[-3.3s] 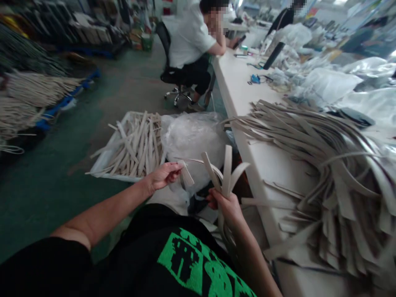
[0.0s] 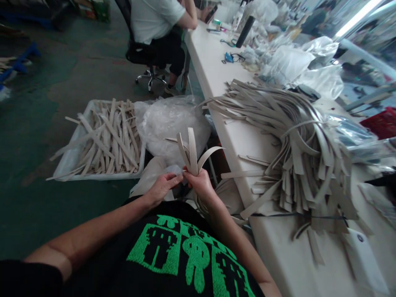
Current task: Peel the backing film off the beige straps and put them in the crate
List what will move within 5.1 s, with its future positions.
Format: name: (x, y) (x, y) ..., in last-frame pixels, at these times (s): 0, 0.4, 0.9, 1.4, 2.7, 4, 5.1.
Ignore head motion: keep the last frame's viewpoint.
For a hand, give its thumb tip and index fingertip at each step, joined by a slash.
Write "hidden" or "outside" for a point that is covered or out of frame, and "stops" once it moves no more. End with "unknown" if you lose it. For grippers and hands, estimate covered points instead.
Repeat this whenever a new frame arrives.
bunch of beige straps: (194, 163) (196, 164) (189, 181) (188, 182) (189, 175) (192, 179) (185, 176)
beige strap: hidden hidden hidden hidden hidden (161, 173) (168, 179)
clear plastic film strip: (174, 171) (166, 164) (156, 156) (154, 156) (149, 165) (131, 170) (146, 170)
left hand: (184, 178)/(184, 181) (172, 163)/(172, 165) (153, 147)/(154, 152) (155, 150)/(157, 153) (159, 164)/(158, 168) (160, 168)/(155, 173) (167, 176)/(163, 176)
right hand: (183, 172)/(184, 171) (187, 168)/(184, 173) (182, 187)/(184, 200) (180, 186)/(181, 196) (179, 182)/(185, 186) (180, 185)/(186, 191) (176, 183)/(183, 192)

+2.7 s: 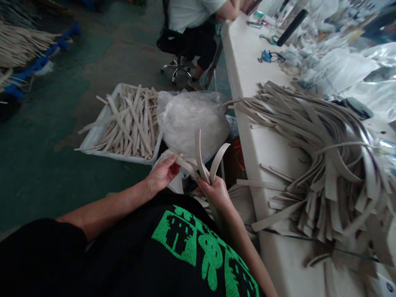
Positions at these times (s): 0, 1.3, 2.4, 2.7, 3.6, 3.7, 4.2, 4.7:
bunch of beige straps: (206, 173) (209, 178) (203, 174) (204, 173) (212, 179) (207, 175) (210, 174) (212, 174)
beige strap: hidden (178, 166) (186, 173) (190, 176) (197, 177) (194, 175) stops
clear plastic film strip: (168, 156) (151, 157) (166, 160) (170, 161) (174, 157) (178, 162) (182, 163) (183, 165)
left hand: (178, 156)/(177, 160) (178, 160)/(173, 164) (185, 170)/(180, 169) (190, 173)/(186, 172) (192, 169)/(187, 167) (195, 171)/(190, 170) (199, 174)/(193, 173) (199, 175)/(193, 175)
right hand: (195, 178)/(199, 184) (197, 181)/(200, 189) (193, 179)/(198, 189) (194, 178)/(199, 188) (198, 180)/(201, 186) (197, 178)/(201, 185) (198, 176)/(199, 181) (204, 173)/(204, 178)

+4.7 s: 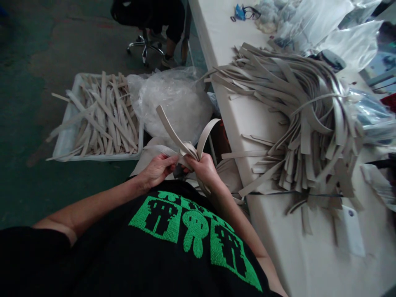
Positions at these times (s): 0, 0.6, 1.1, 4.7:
bunch of beige straps: (194, 153) (189, 165) (223, 157) hidden
beige strap: (178, 157) (154, 164) (160, 165) (85, 109)
left hand: (180, 158)/(175, 159) (181, 164)/(181, 168) (120, 128)/(125, 124) (100, 113)/(95, 114)
right hand: (185, 154)/(187, 159) (180, 173)/(180, 169) (212, 166)/(210, 168) unknown

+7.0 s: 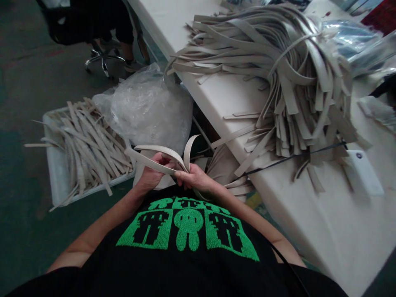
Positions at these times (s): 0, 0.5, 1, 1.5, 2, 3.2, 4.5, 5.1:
bunch of beige straps: (181, 166) (199, 157) (185, 162) (186, 166) (180, 170) (205, 166) (217, 154) (197, 166)
left hand: (177, 166)/(172, 160) (167, 156)/(162, 154) (173, 152)/(169, 151) (169, 165)/(172, 158) (161, 153)/(170, 152) (212, 190)/(215, 185) (191, 152)/(191, 156) (146, 182)/(167, 190)
right hand: (172, 173)/(177, 177) (189, 158)/(188, 162) (178, 166)/(181, 167) (181, 168)/(183, 172) (178, 170)/(179, 181) (194, 182)/(200, 174) (212, 156)/(211, 164) (190, 167)/(185, 178)

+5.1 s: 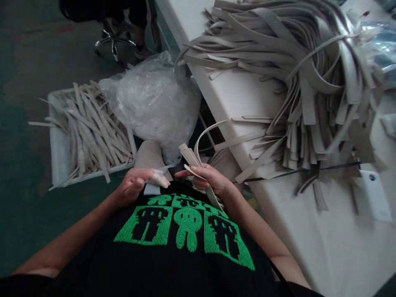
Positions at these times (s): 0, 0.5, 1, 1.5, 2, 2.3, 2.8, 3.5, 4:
bunch of beige straps: (197, 167) (188, 167) (191, 164) (200, 144) (196, 147) (190, 149) (190, 150) (199, 148) (188, 160)
clear plastic film strip: (155, 181) (162, 185) (166, 178) (176, 166) (178, 161) (174, 167) (171, 168) (172, 156) (167, 152)
left hand: (141, 179)/(163, 188) (158, 191)/(176, 195) (162, 179)/(175, 188) (129, 219)/(151, 208) (170, 224)/(161, 223) (175, 178)/(177, 171) (174, 175)/(172, 171) (176, 162)/(173, 165) (174, 155)/(173, 159)
right hand: (189, 167)/(183, 177) (176, 171)/(175, 169) (178, 174)/(174, 170) (185, 152)/(186, 151) (181, 153)/(183, 152) (174, 154)/(176, 154) (174, 155)/(176, 155) (185, 152)/(185, 151) (179, 167)/(176, 157)

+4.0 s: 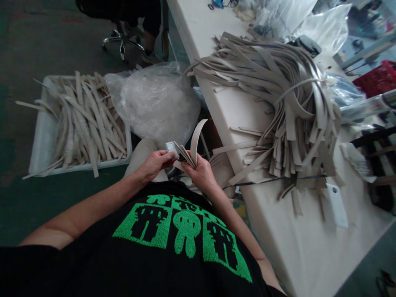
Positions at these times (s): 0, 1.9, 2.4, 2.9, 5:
bunch of beige straps: (191, 158) hidden hidden (176, 162) hidden

